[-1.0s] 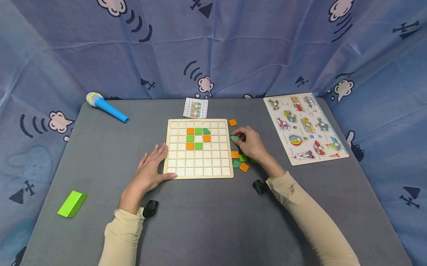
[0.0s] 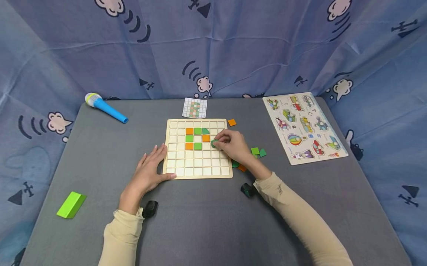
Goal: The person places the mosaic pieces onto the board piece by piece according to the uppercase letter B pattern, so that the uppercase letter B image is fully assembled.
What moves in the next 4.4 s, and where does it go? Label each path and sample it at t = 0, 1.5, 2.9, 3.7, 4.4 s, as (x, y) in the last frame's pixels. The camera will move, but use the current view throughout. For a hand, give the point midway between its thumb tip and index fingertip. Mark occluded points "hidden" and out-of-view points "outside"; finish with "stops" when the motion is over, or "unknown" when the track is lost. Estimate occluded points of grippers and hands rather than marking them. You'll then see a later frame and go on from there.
teal quarter-circle tile: (213, 143) (205, 146) stops
green square tile: hidden hidden (242, 158) (242, 157) (227, 149)
right hand: (221, 141) (214, 143) (239, 155) (246, 157) (231, 146)

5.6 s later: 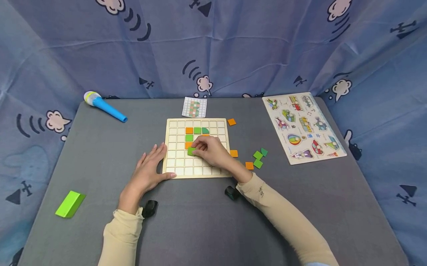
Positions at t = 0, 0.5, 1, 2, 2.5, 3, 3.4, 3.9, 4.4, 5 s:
orange square tile: (234, 153) (234, 153) (234, 153) (234, 153) (231, 146) (211, 151) (201, 152) stops
right hand: (200, 151) (197, 152) (205, 151) (239, 152) (235, 146) (219, 149) (208, 150) (205, 151) (206, 150) (225, 153)

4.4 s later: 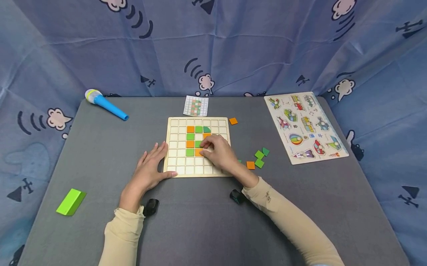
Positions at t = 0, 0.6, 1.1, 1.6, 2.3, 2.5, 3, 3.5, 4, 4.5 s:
teal quarter-circle tile: (240, 161) (240, 161) (240, 161) (237, 162) (226, 155) (221, 152) (211, 152) (207, 152) stops
right hand: (207, 150) (227, 153) (245, 158) (243, 163) (230, 155) (226, 153) (219, 152) stops

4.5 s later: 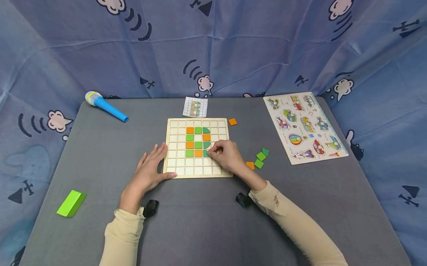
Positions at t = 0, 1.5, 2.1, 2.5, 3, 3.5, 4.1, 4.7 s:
green square tile: (261, 156) (262, 157) (254, 155) (236, 156) (214, 156) (208, 162) stops
right hand: (216, 154) (266, 160) (258, 155) (242, 155) (223, 155) (216, 160) (218, 160) (233, 157)

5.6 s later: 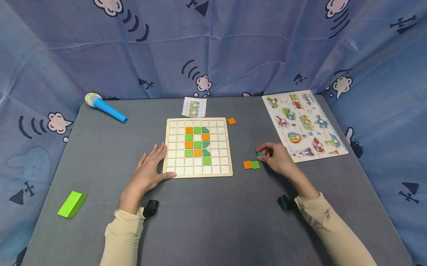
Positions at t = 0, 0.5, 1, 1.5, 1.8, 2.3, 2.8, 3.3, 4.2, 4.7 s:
teal quarter-circle tile: (261, 154) (246, 153) (229, 159) (212, 167) (207, 169) stops
orange square tile: (248, 165) (248, 165) (248, 165) (248, 165) (248, 165) (248, 165) (248, 165) (248, 165) (242, 164) (233, 159)
right hand: (264, 154) (251, 153) (234, 158) (220, 165) (215, 167) (215, 168) (223, 167) (245, 166) (252, 165) (242, 161)

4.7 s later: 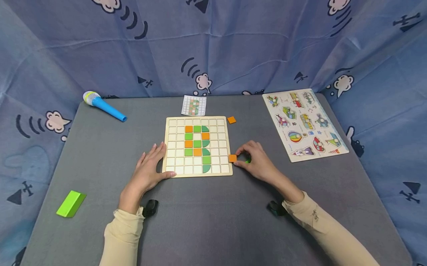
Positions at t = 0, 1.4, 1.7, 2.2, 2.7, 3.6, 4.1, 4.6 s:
orange square tile: (233, 158) (198, 170) stops
orange square tile: (232, 120) (232, 120) (232, 120) (232, 120) (229, 119) (229, 116) (228, 120) (233, 132)
right hand: (242, 160) (206, 170) (209, 164) (227, 134) (233, 126) (235, 126) (235, 123) (237, 133)

